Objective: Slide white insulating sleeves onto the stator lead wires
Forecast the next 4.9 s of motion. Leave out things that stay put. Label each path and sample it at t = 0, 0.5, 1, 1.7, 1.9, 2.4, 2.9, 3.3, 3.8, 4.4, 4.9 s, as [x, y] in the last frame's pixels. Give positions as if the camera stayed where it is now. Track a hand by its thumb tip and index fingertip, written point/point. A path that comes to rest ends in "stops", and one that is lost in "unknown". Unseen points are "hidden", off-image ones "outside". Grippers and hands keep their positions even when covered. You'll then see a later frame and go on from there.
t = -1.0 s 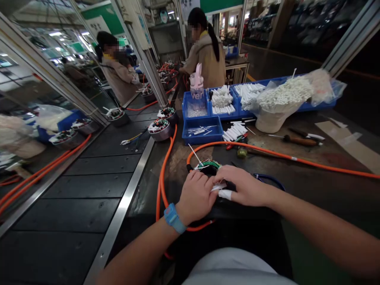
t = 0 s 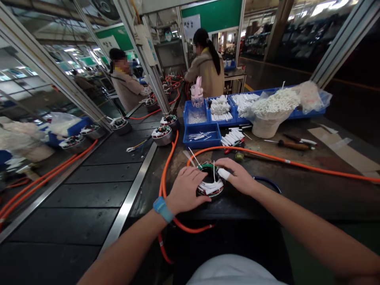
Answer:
motor stator with lead wires: [209, 180] [212, 175] [213, 176] [212, 176] [213, 176] [216, 175] [216, 176] [214, 175] [215, 174] [214, 175] [211, 177]
white cable tie: hidden hidden hidden hidden [238, 176] [243, 203] [240, 202] [226, 185] [223, 183] [222, 182] [217, 177]
left hand: [214, 202]/[211, 180] [226, 193]/[219, 181] [225, 190]/[218, 180] [224, 189]/[223, 177] [223, 189]/[222, 174] [221, 188]/[220, 172] [223, 189]/[220, 169] [223, 187]/[225, 178] [223, 187]/[226, 180] [223, 188]/[226, 180] [225, 192]/[216, 188]
right hand: [219, 172]/[213, 170] [224, 187]/[217, 174] [267, 127]/[267, 119] unknown

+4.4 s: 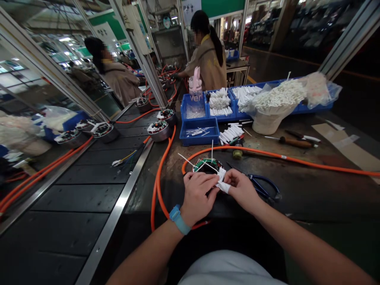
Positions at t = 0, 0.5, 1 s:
left hand: [218, 188]/[222, 180] [220, 192]/[212, 187] [228, 203]/[212, 184]
right hand: [219, 185]/[225, 184] [214, 172]/[219, 175] [222, 180]/[214, 183]

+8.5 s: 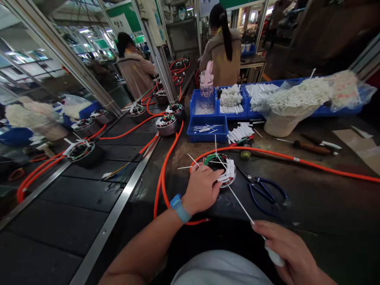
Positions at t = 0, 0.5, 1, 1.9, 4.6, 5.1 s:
motor stator with lead wires: [218, 171] [218, 171] [218, 169] [218, 170] [217, 178] [217, 179]
white cable tie: [240, 203] [224, 182] [230, 185] [218, 160] hidden hidden
left hand: [221, 183]/[225, 173] [221, 182]/[220, 157] [223, 181]/[230, 176] [223, 184]/[223, 179] [216, 200]/[215, 183] [217, 199]/[215, 184]
right hand: [273, 252]/[262, 244] [241, 196]/[233, 194] [233, 194]/[234, 186] [226, 164]/[229, 169] unknown

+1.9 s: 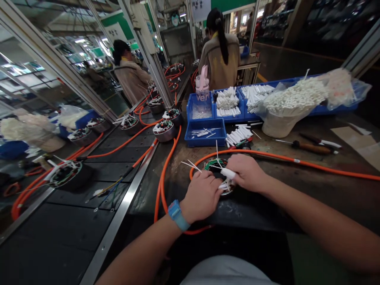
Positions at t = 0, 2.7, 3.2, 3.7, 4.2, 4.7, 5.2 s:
motor stator with lead wires: [218, 176] [218, 185] [217, 185] [216, 186] [215, 185] stops
blue-handled pliers: hidden hidden hidden [267, 184] [260, 193] [259, 193] [243, 177]
left hand: [224, 192]/[223, 186] [217, 209]/[216, 191] [218, 209]/[216, 192] [216, 207]/[215, 193] [220, 179]/[219, 180] [216, 175]/[215, 176] [224, 166]/[226, 166]

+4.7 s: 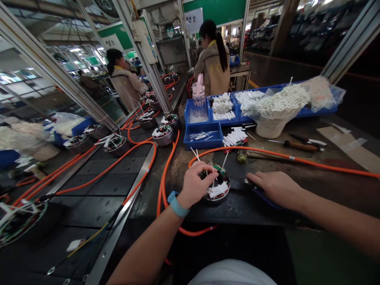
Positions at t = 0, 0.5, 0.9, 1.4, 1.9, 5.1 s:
blue-handled pliers: [256, 188] [242, 175] [250, 173] [223, 169] [230, 174] [252, 189]
left hand: [216, 173]/[215, 173] [223, 164]/[225, 164] [191, 150]/[191, 146] [201, 158]/[205, 160] [200, 164]/[202, 168] [210, 192]/[215, 197]
right hand: [258, 183]/[249, 179] [246, 173]/[238, 166] [249, 171]/[242, 164] [225, 162]/[221, 163] [235, 167]/[225, 165] unknown

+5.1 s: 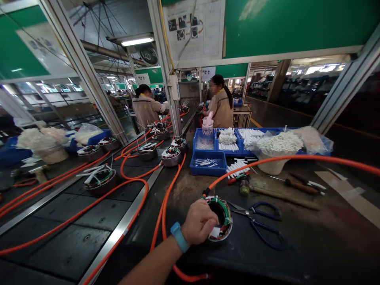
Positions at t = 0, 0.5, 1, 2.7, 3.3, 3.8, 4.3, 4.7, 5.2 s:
motor stator with lead wires: [217, 219] [214, 222] [216, 222] [221, 226] [224, 226] [217, 219] [202, 201] [201, 204] [200, 204]
orange stator cable: hidden hidden [301, 78] [220, 270] [221, 266] [223, 262] [237, 252] stops
red-handled tool: [239, 178] [239, 178] [239, 178] [239, 178] [239, 178] [239, 178] [239, 178] [235, 180] [231, 182]
left hand: [216, 220]/[219, 228] outside [229, 230]/[225, 214] [175, 196]/[204, 219] [185, 195]/[203, 217] [189, 200]/[200, 206] [209, 209]/[211, 203] [212, 209]/[214, 201] [213, 211]/[213, 197]

